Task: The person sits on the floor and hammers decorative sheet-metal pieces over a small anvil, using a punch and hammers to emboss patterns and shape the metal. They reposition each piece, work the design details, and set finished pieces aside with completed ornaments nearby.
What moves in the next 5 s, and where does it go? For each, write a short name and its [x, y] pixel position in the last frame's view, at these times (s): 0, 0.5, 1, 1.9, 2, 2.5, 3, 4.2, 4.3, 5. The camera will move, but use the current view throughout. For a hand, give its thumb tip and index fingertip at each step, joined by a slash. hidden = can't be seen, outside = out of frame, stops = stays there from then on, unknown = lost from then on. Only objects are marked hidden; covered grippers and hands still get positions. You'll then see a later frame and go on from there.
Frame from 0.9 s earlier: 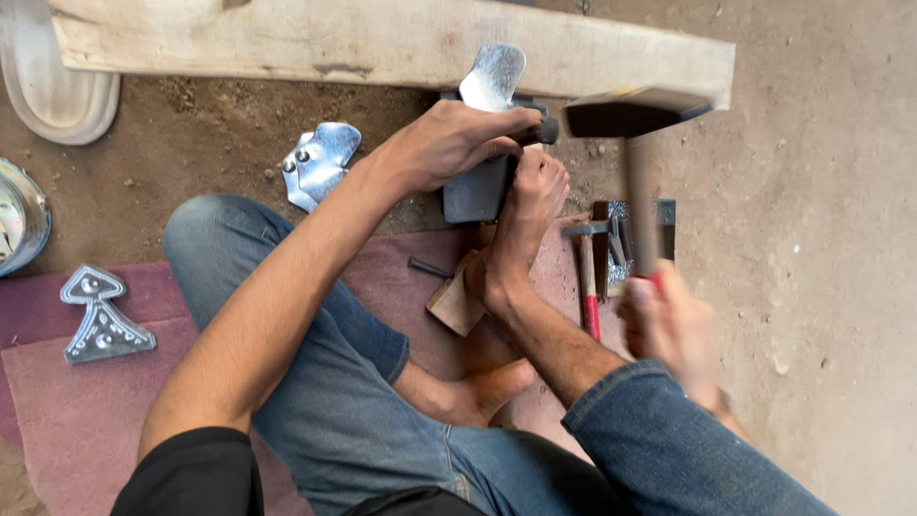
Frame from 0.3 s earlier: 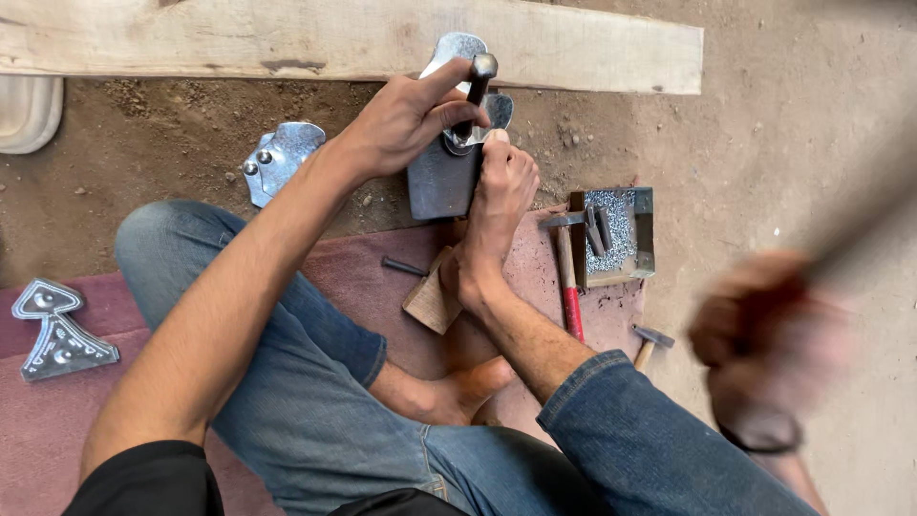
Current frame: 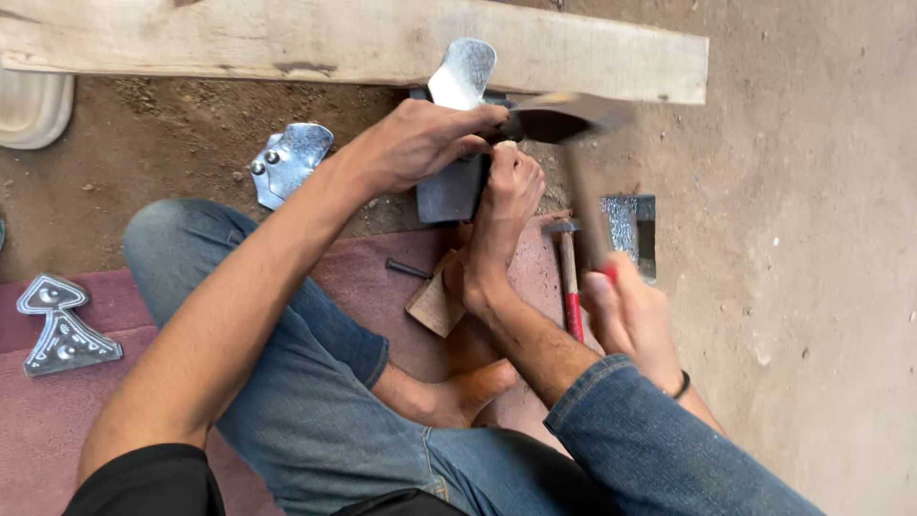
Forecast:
large hammer with red-ended wooden handle: [585, 189] [609, 182] [617, 176] [528, 208] [532, 201] [537, 230] [541, 258] stops
thick dark steel punch: [500, 129] [496, 121] [497, 120] [431, 69] [430, 64] [429, 90] [394, 108] [400, 70] [422, 70] [465, 99]
plain two-lobed sheet-metal piece: [464, 83] [464, 83] [464, 83] [464, 83] [464, 83] [470, 88] [473, 69] [480, 107] [481, 109] [489, 112]
left hand: [488, 135]/[508, 103] [474, 130]/[502, 94] [475, 135]/[498, 112] [432, 71]/[432, 51] [434, 73]/[434, 52] [450, 101]/[429, 90] [449, 109]/[416, 112] [413, 71]/[411, 49] [437, 79]/[437, 39] [459, 118]/[470, 74]
right hand: [589, 232]/[584, 229] [627, 270]/[612, 286] [623, 260]/[605, 279] [504, 181]/[499, 183] [505, 171]/[504, 176] [517, 162]/[516, 155] [495, 119]/[515, 98] [508, 123]/[520, 101] [509, 124]/[520, 103] [514, 128]/[527, 109]

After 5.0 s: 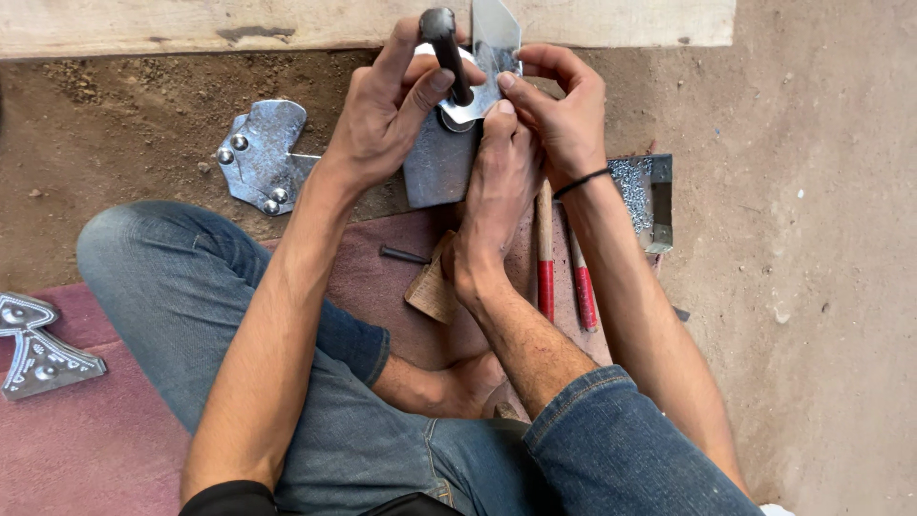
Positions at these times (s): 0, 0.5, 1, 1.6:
large hammer with red-ended wooden handle: [545, 241] [553, 236] [615, 154] [692, 131]
thick dark steel punch: [449, 59] [475, 72] [485, 76] [475, 66]
plain two-lobed sheet-metal piece: [480, 72] [464, 56] stops
left hand: [443, 83]/[452, 27] [454, 89]/[474, 34] [468, 91]/[487, 40] [467, 79]/[483, 34]
right hand: [511, 87]/[526, 63] [499, 137]/[500, 113] [578, 153]/[588, 126] [623, 175]/[628, 162]

